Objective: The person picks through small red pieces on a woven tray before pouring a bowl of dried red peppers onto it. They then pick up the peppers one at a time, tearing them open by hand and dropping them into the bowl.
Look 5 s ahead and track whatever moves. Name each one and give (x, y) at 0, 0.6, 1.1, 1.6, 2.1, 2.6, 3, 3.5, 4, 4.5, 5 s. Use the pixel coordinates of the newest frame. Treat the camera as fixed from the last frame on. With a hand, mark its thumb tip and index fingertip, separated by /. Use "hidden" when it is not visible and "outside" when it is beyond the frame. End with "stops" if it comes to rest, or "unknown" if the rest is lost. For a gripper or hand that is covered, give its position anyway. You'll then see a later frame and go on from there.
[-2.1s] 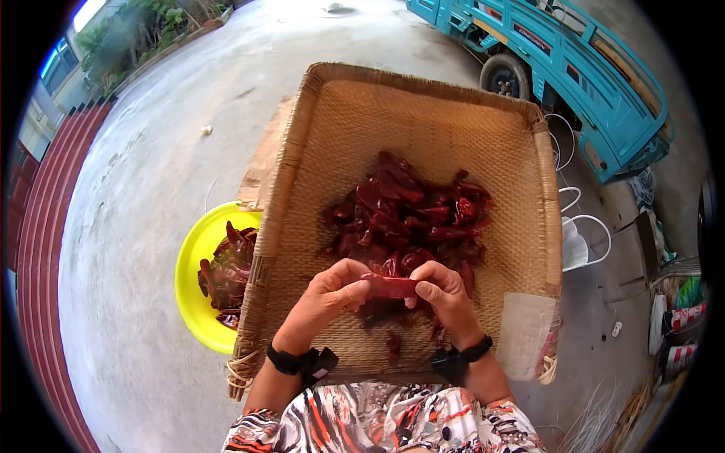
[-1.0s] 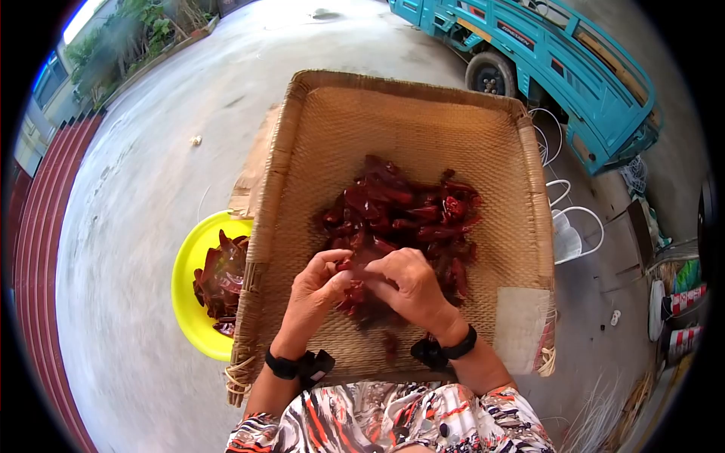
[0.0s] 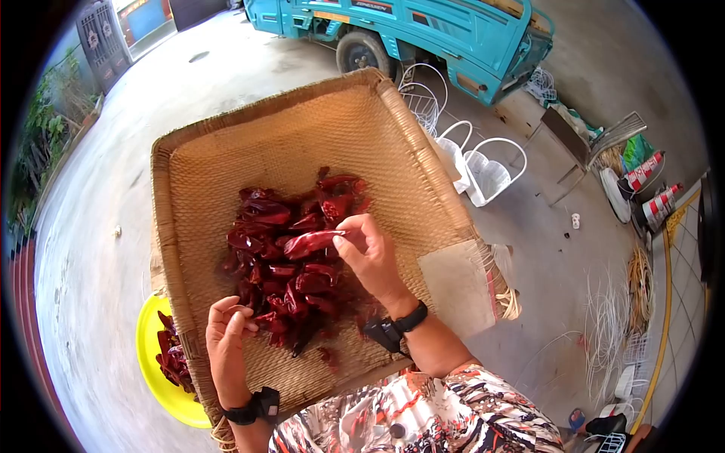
dried red pepper: (312, 242) (277, 296) hidden hidden hidden hidden hidden hidden hidden hidden hidden
dried red pepper: hidden hidden hidden (305, 286) (273, 315) (238, 303) hidden hidden hidden hidden hidden
dried red pepper: hidden hidden hidden hidden hidden hidden hidden (253, 296) (148, 335) hidden hidden
dried red pepper: hidden hidden hidden hidden hidden hidden hidden hidden hidden (263, 230) (235, 295)
left hand: (236, 313)/(235, 298) (247, 313)/(247, 298) (165, 330)/(168, 314) (245, 311)/(247, 303) (270, 325)/(270, 313) (221, 311)/(227, 308) (188, 318)/(193, 308) (256, 315)/(259, 302) (154, 340)/(158, 327) (229, 315)/(225, 305) (240, 315)/(243, 310)
right hand: (336, 240)/(342, 231) (298, 289)/(299, 274) (309, 283)/(312, 266) (307, 294)/(307, 278) (280, 318)/(276, 304) (292, 278)/(290, 272) (289, 280)/(279, 263) (277, 310)/(272, 291) (281, 268)/(270, 250) (273, 238)/(265, 221) (251, 319)/(246, 306)

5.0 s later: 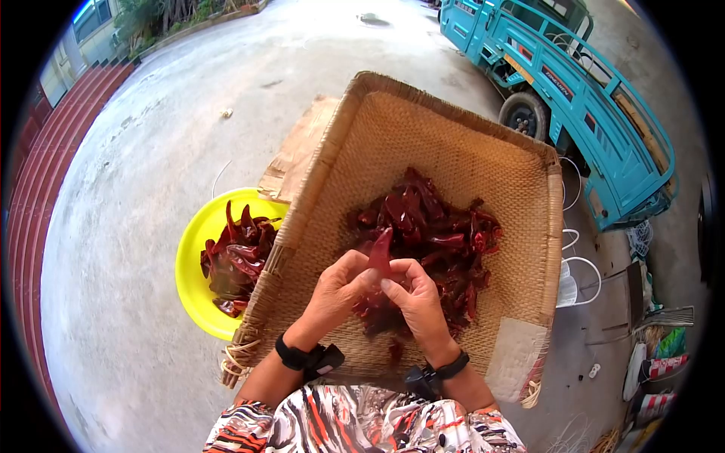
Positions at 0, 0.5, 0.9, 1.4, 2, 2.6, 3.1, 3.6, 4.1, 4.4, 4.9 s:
dried red pepper: hidden hidden (376, 254) (382, 285) hidden hidden hidden hidden hidden hidden hidden
short bright red dried pepper: (479, 240) (479, 240) (479, 240) (479, 240) (476, 242) (404, 275) (392, 284) (229, 238) (224, 252) stops
left hand: (374, 272)/(375, 269) (270, 231)/(284, 223) (365, 260)/(366, 246) (371, 269)/(375, 272) (240, 233)/(254, 218) (387, 289)/(390, 273) (384, 283)/(387, 290) (246, 236)/(270, 220) (327, 248)/(330, 238) (342, 255)/(346, 247) (344, 256)/(347, 248)
right hand: (382, 281)/(383, 268) (418, 230)/(423, 209) (403, 270)/(399, 256) (400, 281)/(394, 273) (480, 253)/(486, 231) (409, 286)/(415, 269) (394, 294)/(395, 278) (472, 215)/(482, 202) (446, 236)/(448, 224) (403, 192)/(412, 172) (399, 278)/(399, 259)

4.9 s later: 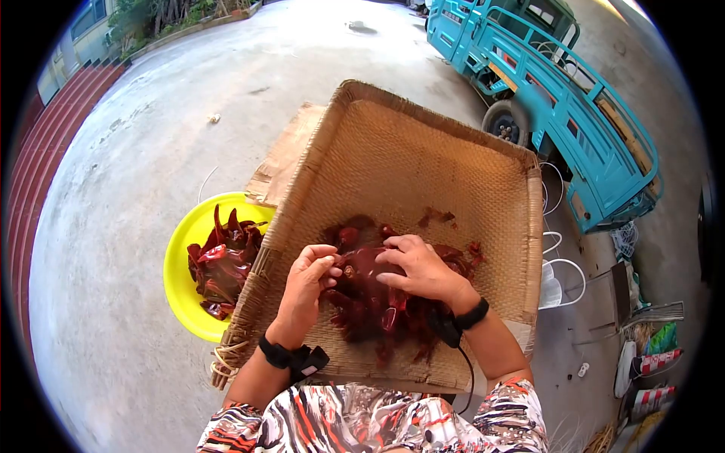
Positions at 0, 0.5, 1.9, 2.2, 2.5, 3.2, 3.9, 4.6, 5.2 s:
dried red pepper: hidden hidden hidden hidden (386, 245) (248, 227) hidden hidden hidden
dried red pepper: hidden hidden hidden hidden hidden hidden (423, 274) (224, 227) hidden
left hand: (328, 257)/(332, 249) (326, 256)/(327, 246) (255, 239)/(283, 228) (237, 234)/(263, 221) (348, 259)/(357, 255) (220, 243)/(251, 220) (373, 282)/(377, 273) (237, 236)/(260, 220) (366, 282)/(370, 271)
right hand: (382, 279)/(382, 260) (405, 241)/(402, 229) (424, 254)/(425, 243) (400, 261)/(402, 245) (402, 265)/(409, 254) (436, 265)/(439, 252) (419, 284)/(429, 262) (410, 268)/(414, 252) (421, 265)/(426, 244)

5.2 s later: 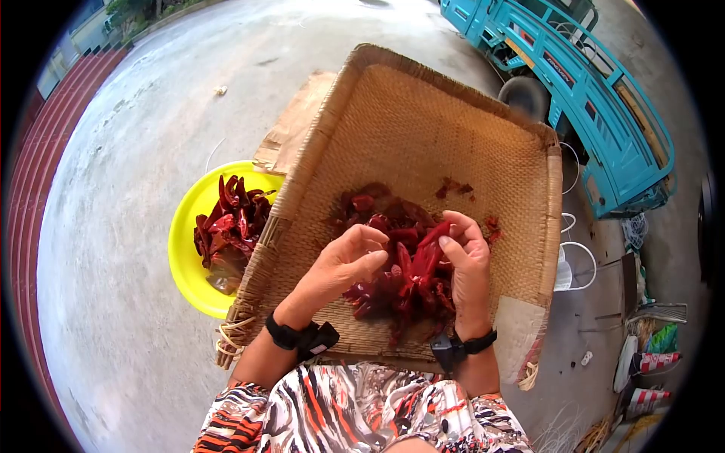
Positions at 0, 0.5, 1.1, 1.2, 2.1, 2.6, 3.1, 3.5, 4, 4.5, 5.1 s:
dried red pepper: (433, 241) (410, 252) (355, 197) (298, 181) hidden hidden hidden hidden hidden hidden hidden
dried red pepper: hidden hidden hidden hidden (385, 260) (247, 186) hidden hidden hidden hidden hidden
dried red pepper: hidden hidden hidden hidden (395, 237) (395, 237) (395, 237) (387, 240) (403, 240) (360, 194) hidden
left hand: (383, 255)/(387, 243) (398, 277)/(397, 275) (335, 223)/(338, 219) (294, 210)/(300, 206) (375, 240)/(380, 247) (247, 203)/(271, 194) (348, 229)/(352, 220) (359, 233)/(362, 228) (383, 250)/(383, 244) (341, 215)/(348, 213) (302, 209)/(309, 195)
right hand: (441, 238)/(447, 215) (434, 239)/(440, 234) (412, 237)/(420, 219) (399, 245)/(410, 223) (403, 255)/(390, 250) (426, 238)/(429, 220) (409, 250)/(410, 242) (403, 245)/(401, 228) (406, 245)/(409, 240) (450, 224)/(460, 206) (437, 234)/(437, 225)

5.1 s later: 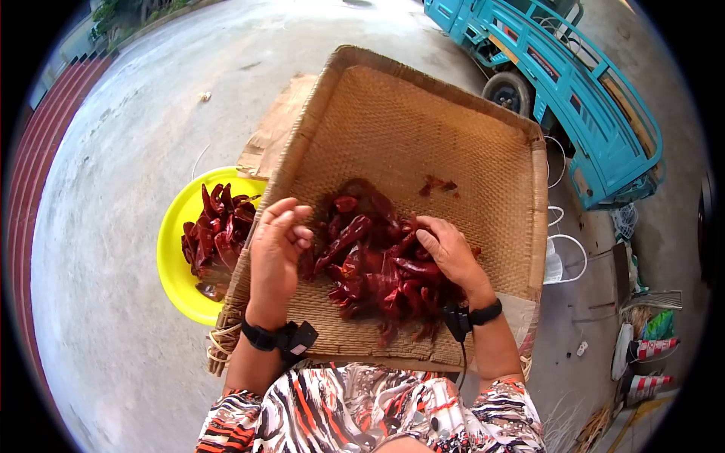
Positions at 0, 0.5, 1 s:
left hand: (284, 213)/(290, 199) (311, 226)/(311, 207) (333, 233)/(337, 216)
right hand: (421, 233)/(421, 224) (411, 201)/(417, 187) (363, 190)/(363, 179)

